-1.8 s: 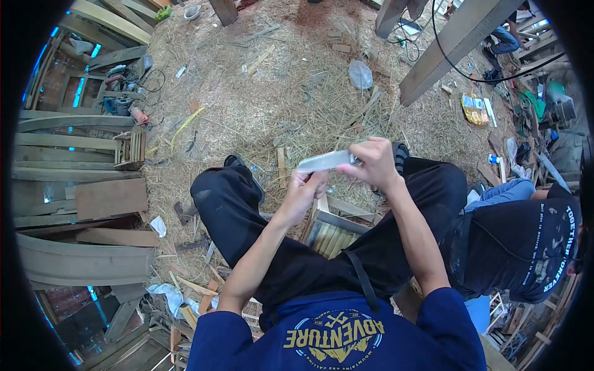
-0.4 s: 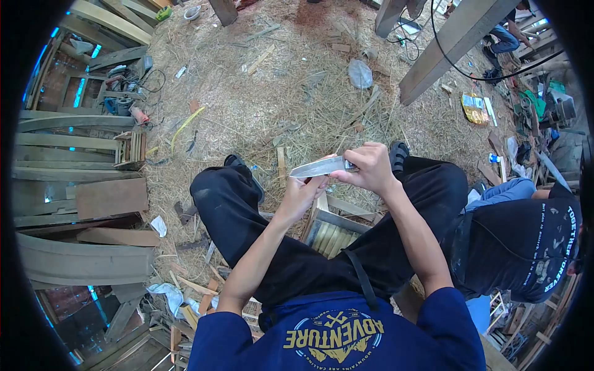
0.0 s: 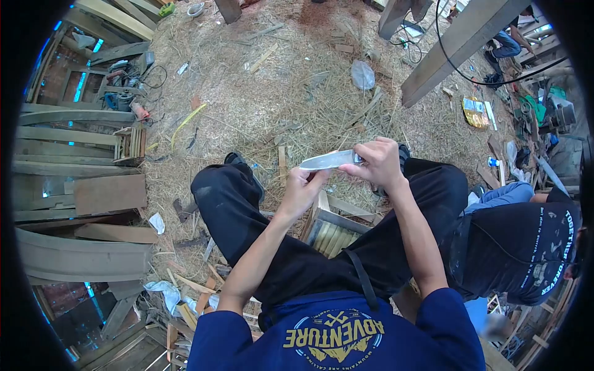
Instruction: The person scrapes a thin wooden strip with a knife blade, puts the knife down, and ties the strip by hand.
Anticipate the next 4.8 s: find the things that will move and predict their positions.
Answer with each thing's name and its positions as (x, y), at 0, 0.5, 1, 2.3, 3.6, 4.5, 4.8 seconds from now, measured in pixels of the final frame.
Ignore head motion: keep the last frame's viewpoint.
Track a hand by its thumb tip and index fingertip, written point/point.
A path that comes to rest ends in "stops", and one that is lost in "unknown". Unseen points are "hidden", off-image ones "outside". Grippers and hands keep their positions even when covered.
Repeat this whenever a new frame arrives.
steel knife with dark handle: (344, 158) (379, 114) (331, 162) (333, 162) (342, 144) (352, 125) (354, 122)
thin wooden strip: hidden (323, 154) hidden hidden (322, 149) (329, 152) (334, 151)
left hand: (327, 170)/(333, 158) (319, 160)/(326, 149) (323, 169)/(329, 156) (322, 168)/(331, 159) (317, 159)/(320, 148) (322, 159)/(324, 158) (329, 163)/(331, 162)
right hand: (342, 168)/(366, 160) (376, 121)/(389, 135) (327, 173)/(348, 166) (331, 173)/(350, 166) (339, 152)/(358, 154) (348, 133)/(364, 140) (350, 135)/(364, 139)

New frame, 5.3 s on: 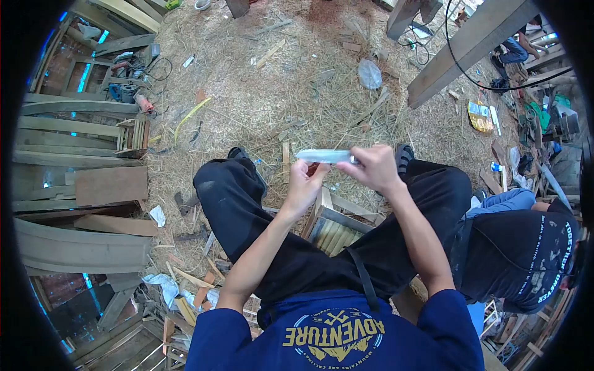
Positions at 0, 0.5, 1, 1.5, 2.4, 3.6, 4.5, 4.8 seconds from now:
steel knife with dark handle: (338, 156) (366, 119) (340, 153) (350, 129) (347, 128) (343, 140) (349, 134) (348, 131)
left hand: (330, 160)/(331, 160) (331, 159)/(334, 160) (326, 161)/(331, 159) (324, 163)/(333, 148) (326, 160)/(331, 148) (330, 161)/(335, 149) stops
right hand: (339, 166)/(359, 163) (361, 129)/(374, 138) (340, 163)/(358, 160) (352, 143)/(362, 149) (357, 130)/(357, 148) (354, 140)/(352, 151) (359, 134)/(357, 154) (358, 132)/(357, 150)

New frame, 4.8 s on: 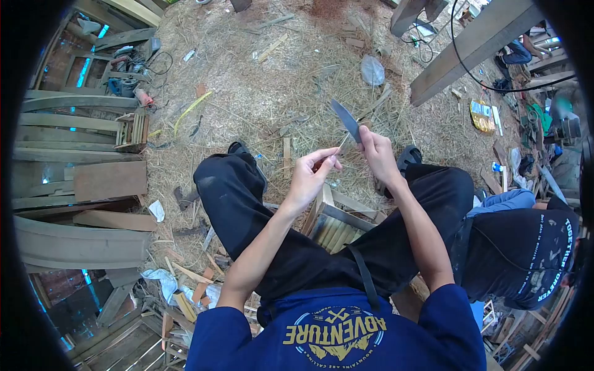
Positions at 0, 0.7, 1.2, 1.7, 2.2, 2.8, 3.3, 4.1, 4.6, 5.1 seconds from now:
steel knife with dark handle: (352, 127) (338, 143) (338, 140) (344, 136) (342, 137) (338, 144) (346, 134) (356, 123) (349, 129) (336, 144)
thin wooden strip: (344, 140) (345, 136) (343, 133) (343, 136) (344, 133) (341, 126) (345, 126) stops
right hand: (362, 128)/(360, 147) (351, 139)/(353, 156) (351, 141)/(348, 152) (356, 138)/(351, 143) (350, 142)/(346, 147) (349, 144)/(348, 152) (357, 138)/(351, 144) (365, 127)/(362, 139) (360, 132)/(355, 142) (351, 143)/(350, 151)

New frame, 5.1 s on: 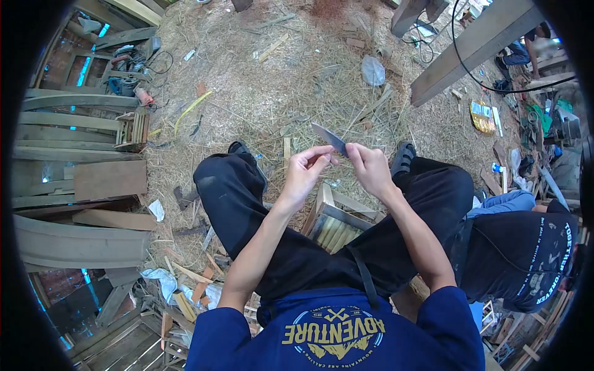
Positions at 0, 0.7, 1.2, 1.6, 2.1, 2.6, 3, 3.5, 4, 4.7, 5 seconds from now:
steel knife with dark handle: (337, 145) (351, 128) (339, 144) (339, 141) (354, 128) (351, 133) (357, 126) (347, 138) (361, 120) stops
thin wooden strip: (345, 130) (342, 127) (346, 125) (341, 124) (342, 125) (343, 123) (350, 131) (352, 131) (348, 128) (354, 130) (362, 134)
left hand: (329, 155)/(335, 146) (326, 153)/(328, 144) (327, 152)/(330, 144) (327, 152)/(329, 144) (333, 153)/(332, 143) (332, 155)/(330, 144) (335, 158)/(333, 148) (336, 159)/(337, 150) (335, 156)/(337, 147) (336, 158)/(337, 149) (343, 160)/(344, 150)
right hand: (352, 144)/(351, 151) (362, 131)/(360, 141) (354, 141)/(351, 147) (350, 142)/(349, 151) (362, 132)/(358, 143) (363, 133)/(360, 145) (367, 130)/(364, 142) (359, 139)/(359, 147) (370, 125)/(365, 134) (376, 121)/(357, 134) (372, 125)/(357, 135)

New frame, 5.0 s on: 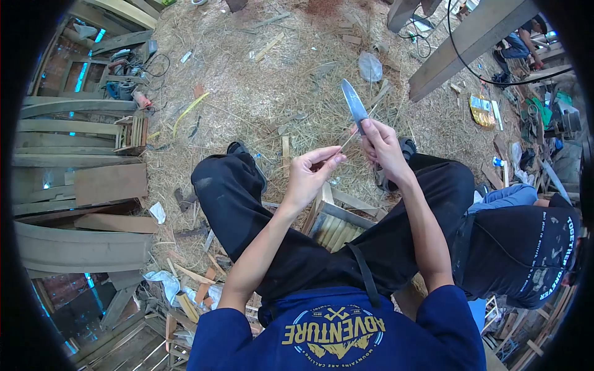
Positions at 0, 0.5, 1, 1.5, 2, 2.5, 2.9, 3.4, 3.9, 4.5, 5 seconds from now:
steel knife with dark handle: (358, 112) (379, 104) (336, 135) (331, 144) (338, 143) (342, 143) (336, 151) (343, 143) (360, 123) (338, 143) (343, 143)
thin wooden strip: (358, 131) (366, 125) (354, 119) (349, 109) (349, 102) (351, 104) (350, 113) (353, 104) (351, 111) stops
left hand: (339, 158)/(340, 147) (333, 159)/(336, 152) (328, 153)/(333, 146) (321, 148)/(329, 139) (319, 151)/(325, 138) (324, 149)/(332, 135) (324, 154)/(333, 138) (328, 151)/(335, 133) (327, 162)/(336, 145) (328, 156)/(336, 141) (332, 158)/(338, 143)
right hand: (367, 121)/(353, 132) (383, 114)/(369, 121) (349, 143)/(345, 140) (337, 151)/(338, 137) (342, 151)/(347, 137) (345, 150)/(354, 134) (339, 158)/(346, 143) (345, 152)/(354, 134) (360, 132)/(370, 120) (343, 149)/(351, 134) (345, 151)/(354, 135)

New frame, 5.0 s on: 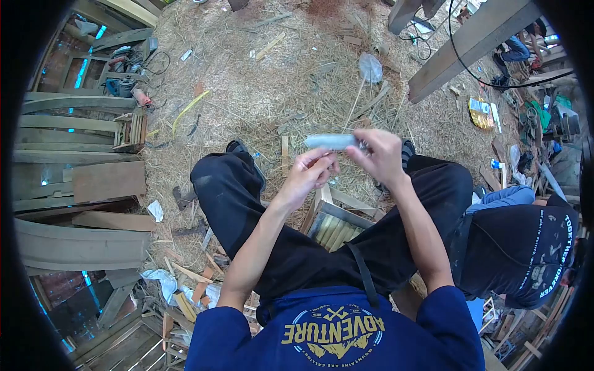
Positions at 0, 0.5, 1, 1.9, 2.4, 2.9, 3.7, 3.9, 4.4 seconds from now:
steel knife with dark handle: (344, 142) (343, 143) (354, 129) (341, 132) (305, 128) (292, 126) (312, 126) stops
thin wooden strip: (354, 109) (351, 114) (360, 110) (272, 101) (264, 115) (266, 118) (281, 111) (287, 110) (314, 122)
left hand: (333, 157)/(339, 142) (328, 156)/(335, 140) (332, 158)/(341, 144) (285, 134)/(288, 132) (279, 142)/(281, 137) (283, 137)/(284, 138) (294, 129)/(293, 131) (301, 130)/(299, 132) (316, 137)/(311, 124)
right hand: (346, 150)/(355, 135) (345, 150)/(356, 137) (356, 136)/(364, 127) (348, 144)/(350, 129) (315, 148)/(310, 131) (290, 150)/(293, 146) (305, 144)/(306, 147) (312, 149)/(315, 151) (339, 164)/(338, 160)

